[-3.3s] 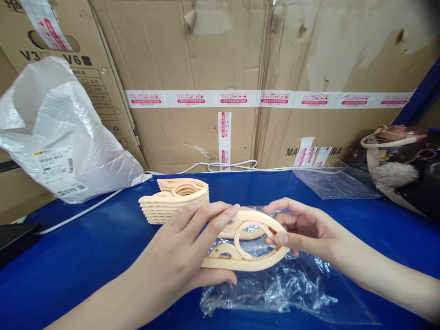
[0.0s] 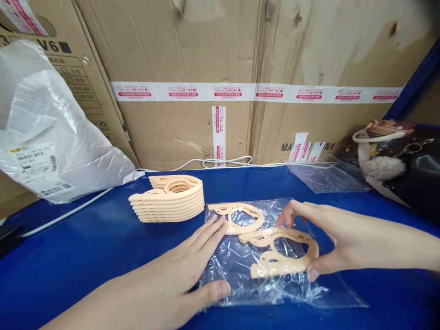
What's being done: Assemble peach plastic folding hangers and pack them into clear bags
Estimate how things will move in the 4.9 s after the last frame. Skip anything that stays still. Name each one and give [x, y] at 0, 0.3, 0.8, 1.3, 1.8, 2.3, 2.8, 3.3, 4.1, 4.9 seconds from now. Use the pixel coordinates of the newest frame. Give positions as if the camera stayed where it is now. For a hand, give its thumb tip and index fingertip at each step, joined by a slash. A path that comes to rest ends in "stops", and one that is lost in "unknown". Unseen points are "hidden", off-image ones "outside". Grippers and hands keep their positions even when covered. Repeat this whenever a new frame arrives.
peach folding hanger: [280, 252] [266, 260] [249, 266] [243, 266] [243, 267] [242, 266] [246, 268] stops
peach folding hanger: [170, 187] [170, 187] [170, 187] [170, 187] [170, 187] [170, 187] [170, 187] [170, 187] [171, 184] [240, 215]
clear plastic bag: [265, 257] [261, 257] [256, 256] [262, 256] stops
left hand: [217, 286]/[227, 225] [209, 282]/[223, 223] [212, 311]/[221, 225] [222, 297]/[228, 227] [223, 302]/[230, 227] [223, 300]/[228, 227] [216, 287]/[222, 221] [177, 226]/[191, 174] [160, 174]/[169, 161] [239, 248]/[235, 185]
right hand: [311, 278]/[291, 233] [303, 278]/[280, 236] [287, 283]/[262, 229] [286, 278]/[256, 211] [286, 274]/[255, 215] [288, 270]/[255, 205] [294, 251]/[265, 198] [298, 220]/[277, 194] [302, 210]/[283, 188] [272, 210]/[267, 220]

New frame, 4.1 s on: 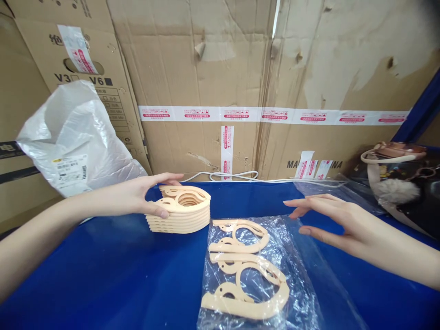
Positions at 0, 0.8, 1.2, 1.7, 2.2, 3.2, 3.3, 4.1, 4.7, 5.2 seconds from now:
peach folding hanger: [181, 196] [244, 231] [244, 239] [292, 227] [327, 251] [279, 262] [278, 262] [258, 259] [249, 250] [245, 246]
clear plastic bag: [261, 275] [261, 275] [261, 275] [261, 275] [268, 272] [271, 285] [271, 286] [272, 285] [269, 285] [266, 282]
left hand: [175, 189]/[183, 176] [242, 264]/[240, 204] [244, 271]/[240, 213] [252, 291]/[240, 214] [241, 307]/[248, 248] [211, 242]/[232, 244] [213, 241]/[233, 244] [218, 238]/[231, 240] [214, 230]/[219, 232] [210, 229]/[218, 231]
right hand: [304, 232]/[286, 208] [273, 229]/[269, 239] [273, 252]/[260, 219] [306, 254]/[289, 194] [345, 260]/[316, 217] [306, 286]/[285, 227] [306, 286]/[287, 225] [292, 265]/[275, 228] [283, 256]/[269, 226] [310, 284]/[281, 225]

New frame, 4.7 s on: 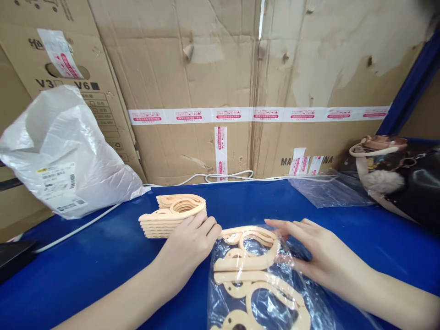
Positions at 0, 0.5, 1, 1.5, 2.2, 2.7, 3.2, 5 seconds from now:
peach folding hanger: [247, 249] [243, 245] [244, 245] [243, 243] [237, 237] stops
peach folding hanger: [176, 205] [176, 205] [176, 205] [176, 205] [176, 205] [176, 205] [176, 205] [292, 278]
clear plastic bag: [268, 282] [265, 280] [267, 279] [266, 279] [265, 281] [261, 274] [261, 274] hidden
left hand: [211, 232]/[217, 233] [207, 231]/[215, 232] [203, 235]/[218, 233] [203, 229]/[220, 226] [199, 259]/[204, 267] [188, 235]/[191, 230] [168, 218]/[178, 185] unknown
right hand: [281, 253]/[265, 223] [309, 278]/[277, 221] [311, 280]/[280, 230] [276, 242]/[262, 214] [273, 242]/[259, 217] [288, 251]/[270, 214] [335, 300]/[295, 229] [327, 307]/[281, 231]

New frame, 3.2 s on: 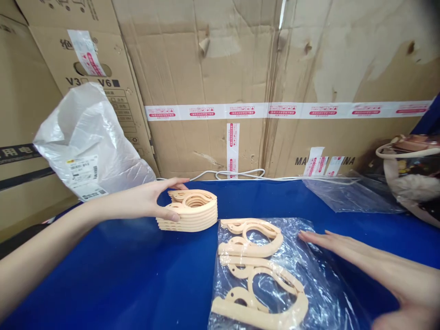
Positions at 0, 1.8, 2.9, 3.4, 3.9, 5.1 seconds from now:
peach folding hanger: [189, 200] [309, 283] [267, 288] [264, 286] [260, 285] [255, 280]
clear plastic bag: [275, 275] hidden hidden hidden [272, 275] [288, 285]
right hand: [357, 312]/[312, 232] [348, 319]/[296, 234] [303, 303]/[274, 248] [304, 304]/[269, 248] [301, 295]/[268, 249] unknown

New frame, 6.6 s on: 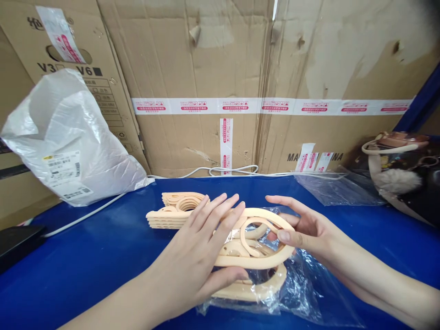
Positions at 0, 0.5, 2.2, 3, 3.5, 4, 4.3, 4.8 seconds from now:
peach folding hanger: [251, 238] [252, 241] [305, 236] [247, 233] [247, 229] stops
clear plastic bag: [282, 280] [282, 280] [275, 266] [275, 265] [275, 261] [277, 254] [268, 251] [257, 240]
left hand: [247, 270]/[246, 208] [252, 281]/[248, 211] [243, 316]/[240, 221] [246, 291]/[267, 254] [250, 297]/[275, 257] [321, 327]/[308, 265] [318, 328]/[303, 286] [299, 276]/[303, 274]
right hand: [273, 228]/[263, 199] [275, 268]/[267, 197] [324, 256]/[285, 204] [273, 249]/[260, 206] [287, 241]/[275, 239] [309, 214]/[284, 207] [286, 211]/[285, 216] [248, 208]/[251, 209]

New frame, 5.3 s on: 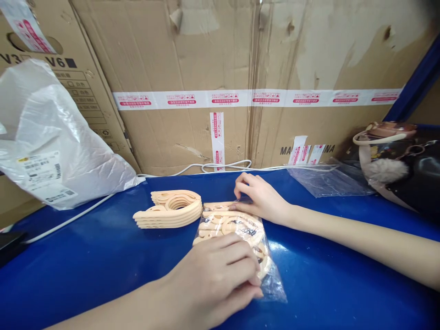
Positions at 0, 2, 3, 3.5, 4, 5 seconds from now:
clear plastic bag: [239, 243] [229, 180] stops
clear plastic bag: hidden [324, 176] [272, 267] [273, 273] [272, 272] [269, 268]
left hand: [262, 288]/[259, 293] [243, 203]/[257, 182] [232, 276]/[240, 235] [231, 320]/[229, 230] outside/[224, 235] outside/[218, 235]
right hand: [231, 206]/[238, 199] [306, 190]/[314, 193] [279, 229]/[290, 235] [282, 291]/[247, 237] [300, 314]/[250, 238] [283, 300]/[245, 234]

